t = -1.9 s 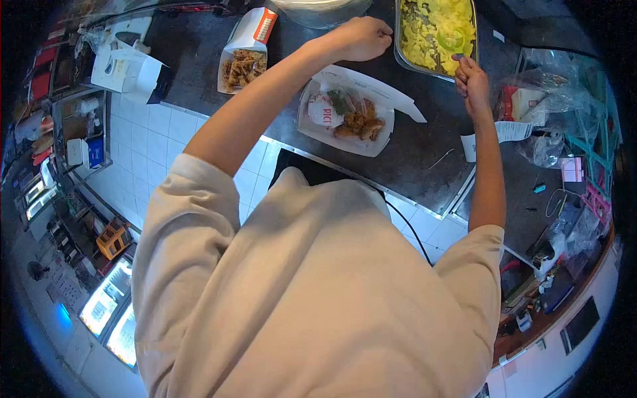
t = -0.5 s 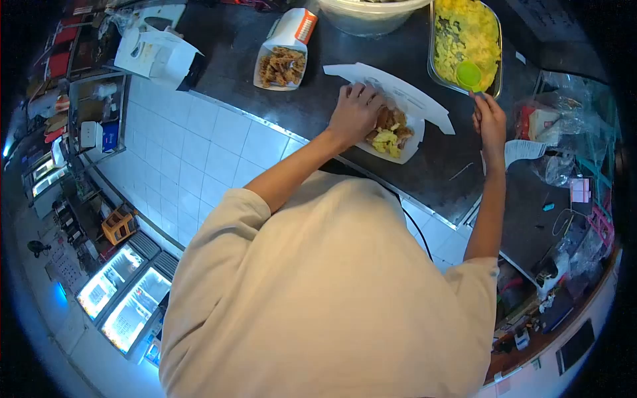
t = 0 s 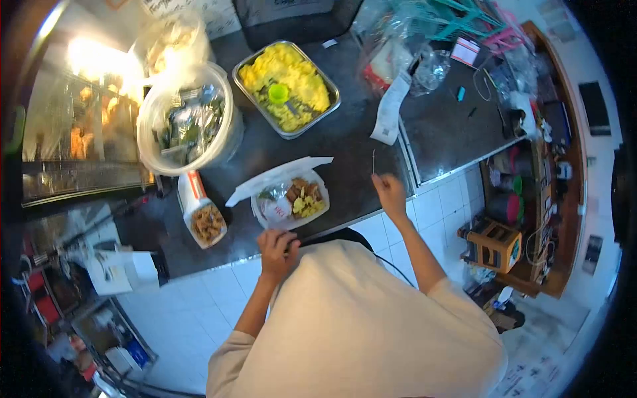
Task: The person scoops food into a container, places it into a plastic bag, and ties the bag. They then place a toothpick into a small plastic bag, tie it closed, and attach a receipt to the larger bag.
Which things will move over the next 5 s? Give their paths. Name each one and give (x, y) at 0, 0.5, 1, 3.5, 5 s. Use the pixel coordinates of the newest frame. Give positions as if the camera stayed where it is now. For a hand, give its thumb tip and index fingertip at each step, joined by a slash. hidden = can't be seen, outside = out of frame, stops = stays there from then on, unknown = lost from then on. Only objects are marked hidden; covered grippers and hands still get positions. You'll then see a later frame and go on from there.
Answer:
left hand: (296, 243)/(293, 237) (407, 208)/(403, 201) (462, 122)/(463, 119) unknown
right hand: (373, 178)/(378, 186) (443, 171)/(441, 171) (477, 112)/(478, 110) unknown

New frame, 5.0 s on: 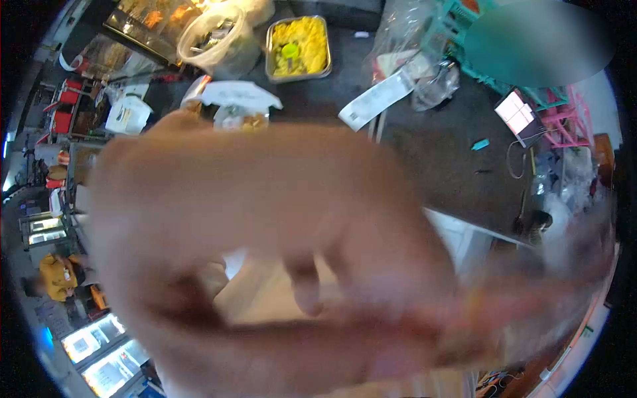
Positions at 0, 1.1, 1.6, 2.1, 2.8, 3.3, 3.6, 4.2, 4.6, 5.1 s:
small clear sauce packet: (518, 298) (242, 169) (246, 124) (246, 122) (246, 122) (246, 122) hidden hidden hidden hidden
left hand: (344, 377)/(382, 312) (228, 160)/(230, 165) (243, 127)/(232, 120) (265, 173)/(278, 173) (302, 179)/(315, 171) (306, 182)/(316, 176) (327, 187)/(327, 187) (304, 216)/(306, 225) (303, 234)/(308, 244) (316, 214)/(312, 216)
right hand: (468, 357)/(485, 319) (420, 215)/(408, 220) (424, 200)/(407, 202) (417, 200)/(407, 194) (410, 210)/(396, 205) (424, 200)/(407, 198) (473, 164)/(470, 166) (446, 155)/(450, 155) (379, 117)/(378, 120) (384, 129)/(373, 135)

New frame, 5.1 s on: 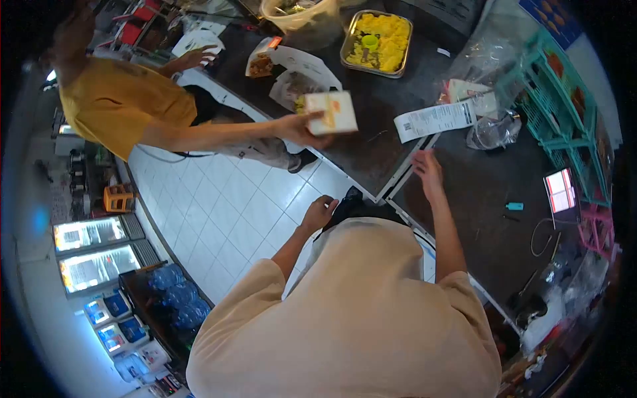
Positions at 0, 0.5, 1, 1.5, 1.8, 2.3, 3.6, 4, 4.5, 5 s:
small white printed food box: (330, 112) (382, 133) (391, 149) (459, 200) (477, 236) (477, 247) (478, 207) (390, 155) (434, 172) (412, 136)
clear plastic bag with food boxes: (476, 80) (476, 80) (476, 80) (476, 80) (482, 80) (479, 88) (415, 141) (422, 138) (427, 152) (423, 153)
long white paper receipt: (436, 119) (436, 119) (436, 119) (436, 119) (436, 119) (436, 119) (458, 164) (459, 159) stops
left hand: (336, 203)/(333, 203) (387, 197)/(385, 193) (396, 135)/(380, 136) (455, 181)/(438, 180) (485, 80)/(465, 73) (488, 46)/(481, 51) (383, 125)/(377, 124) (381, 121)/(391, 112) (398, 139)/(408, 112) (391, 128)/(402, 111)
right hand: (430, 151)/(418, 151) (394, 147)/(406, 144) (405, 154)/(412, 147) (460, 211)/(464, 203) (474, 246)/(481, 244) (474, 257)/(480, 255) (485, 225)/(484, 207) (416, 161)/(404, 140) (446, 181)/(440, 175) (418, 141)/(412, 138)

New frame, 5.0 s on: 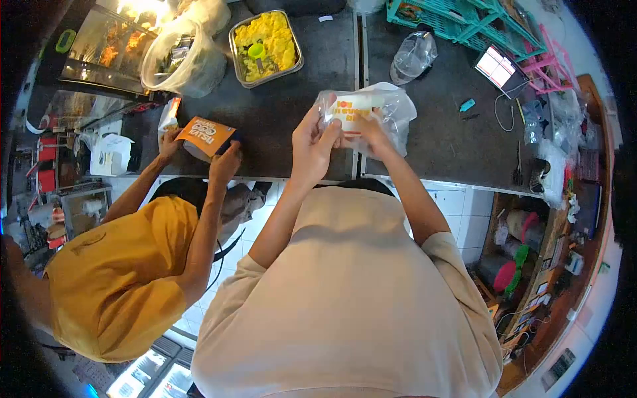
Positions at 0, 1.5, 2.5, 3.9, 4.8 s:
small white printed food box: (353, 112) (372, 102) (369, 110) (444, 118) (451, 134)
clear plastic bag with food boxes: (368, 119) (383, 104) (374, 114) (448, 114) (448, 113)
long white paper receipt: (396, 99) (383, 101) (377, 109) (441, 141) (380, 115)
left hand: (339, 122)/(337, 99) (375, 140)/(346, 99) (348, 96)/(344, 107) (436, 114)/(434, 112) (445, 127)/(447, 126)
right hand: (358, 112)/(350, 112) (362, 126)/(358, 111) (404, 154)/(402, 124) (450, 147)/(433, 140) (534, 118)/(532, 114)

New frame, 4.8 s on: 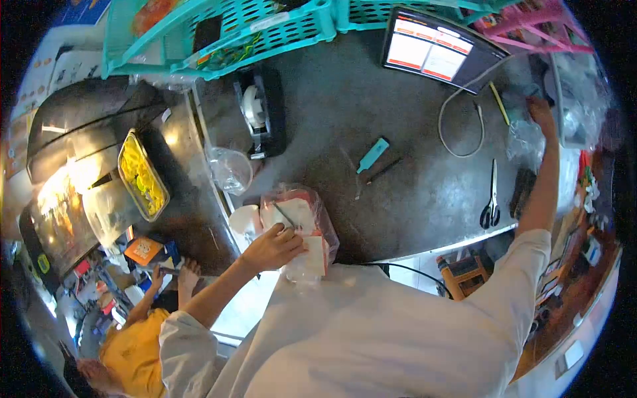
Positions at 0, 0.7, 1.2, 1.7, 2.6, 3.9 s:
small white printed food box: (307, 257) (299, 263) (292, 271) (292, 274) (283, 285) (284, 279)
clear plastic bag with food boxes: (297, 231) (288, 234) (282, 242) (276, 266) (269, 280) (273, 272)
long white paper receipt: (245, 225) (238, 236) (235, 241) (230, 277) (233, 286) (237, 267)
left hand: (294, 252)/(301, 247) (296, 252)/(293, 249) (289, 257)/(285, 255) (274, 276)/(273, 268) (272, 286)/(269, 277) (264, 283)/(269, 283)
right hand: (527, 102)/(525, 94) (531, 97)/(532, 91) (546, 105)/(547, 99) (442, 245)/(446, 236) (242, 393)/(240, 390) (291, 256)/(281, 252)

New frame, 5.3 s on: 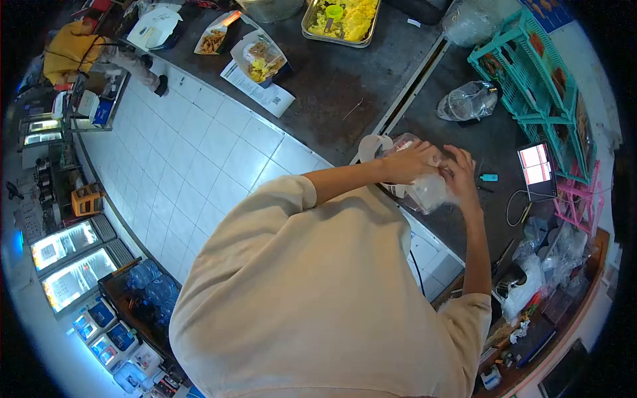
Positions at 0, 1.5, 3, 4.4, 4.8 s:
small white printed food box: (423, 189) hidden (441, 175) (442, 169) (442, 169)
clear plastic bag with food boxes: (418, 177) (418, 164) (427, 162) (420, 158) (421, 158)
long white paper receipt: (373, 148) (376, 152) (386, 149) hidden hidden
left hand: (422, 179)/(436, 176) (435, 175)/(435, 171) (432, 173)/(433, 166) (428, 177)/(426, 174) (427, 177)/(427, 174)
right hand: (443, 173)/(442, 165) (437, 177)/(439, 170) (435, 175)/(439, 168) stops

